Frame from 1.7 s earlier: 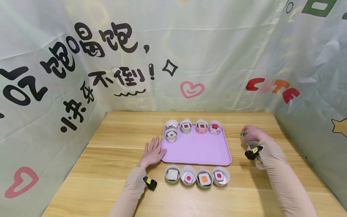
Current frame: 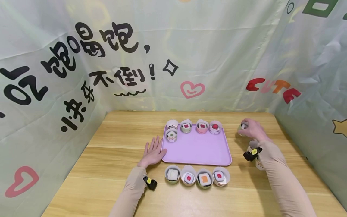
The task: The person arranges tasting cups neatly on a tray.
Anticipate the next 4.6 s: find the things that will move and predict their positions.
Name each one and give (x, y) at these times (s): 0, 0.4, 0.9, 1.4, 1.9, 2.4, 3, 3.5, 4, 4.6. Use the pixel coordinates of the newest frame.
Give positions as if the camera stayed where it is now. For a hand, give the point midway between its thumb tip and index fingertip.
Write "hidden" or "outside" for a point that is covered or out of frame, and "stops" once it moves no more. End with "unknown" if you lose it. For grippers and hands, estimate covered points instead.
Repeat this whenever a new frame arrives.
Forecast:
paper cup with green-centered sushi: (244, 128) (241, 123) (235, 119) (221, 120) (205, 126) (194, 131) (189, 136) (189, 138) stops
right hand: (243, 128) (240, 123) (233, 119) (219, 122) (202, 128) (192, 132) (188, 132) (187, 135) (191, 133) (194, 136)

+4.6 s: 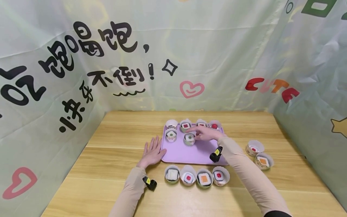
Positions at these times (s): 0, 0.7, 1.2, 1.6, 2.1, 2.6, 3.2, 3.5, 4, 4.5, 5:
right hand: (193, 136) (193, 138) (190, 137) (189, 136) (189, 135) (190, 136) (203, 131) (219, 131) (247, 144) (253, 148) (256, 150)

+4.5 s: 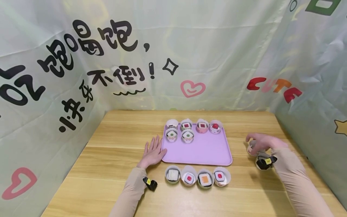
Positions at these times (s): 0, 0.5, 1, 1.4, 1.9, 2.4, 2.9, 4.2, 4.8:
paper cup with red-centered sushi: (255, 148) (254, 148) (254, 147) (253, 147) (248, 142) (238, 136) (219, 137) (207, 140) (205, 137)
right hand: (254, 149) (257, 151) (257, 150) (256, 149) (248, 143) (236, 138) (217, 136) (211, 138) (209, 136)

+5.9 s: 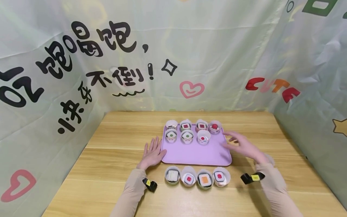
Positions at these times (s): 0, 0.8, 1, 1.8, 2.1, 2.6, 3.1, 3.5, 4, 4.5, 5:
paper cup with orange-centered sushi: (268, 160) (268, 160) (268, 160) (268, 160) (264, 161) (264, 161) (264, 160) (265, 157) (261, 154) (252, 150) (244, 147)
right hand: (227, 140) (254, 152) (256, 154) (260, 155) (262, 157) (264, 160) (264, 155) (265, 150) (262, 146) (255, 143) (246, 140)

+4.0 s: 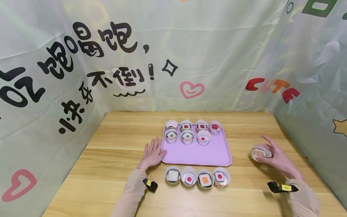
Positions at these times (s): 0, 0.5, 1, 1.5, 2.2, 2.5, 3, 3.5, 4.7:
paper cup with orange-centered sushi: (261, 154) (252, 150) (244, 147) (239, 143) (229, 141) (225, 141) (221, 141) stops
right hand: (262, 146) (255, 143) (247, 141) (240, 141) (229, 141) (226, 141) (222, 142) stops

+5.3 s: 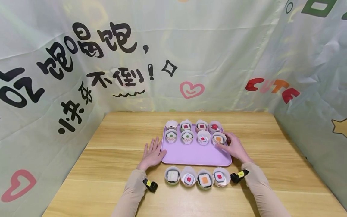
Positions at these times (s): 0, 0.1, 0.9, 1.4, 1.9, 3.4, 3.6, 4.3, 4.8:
right hand: (223, 139) (223, 139) (223, 138) (223, 138) (225, 139) (230, 147) stops

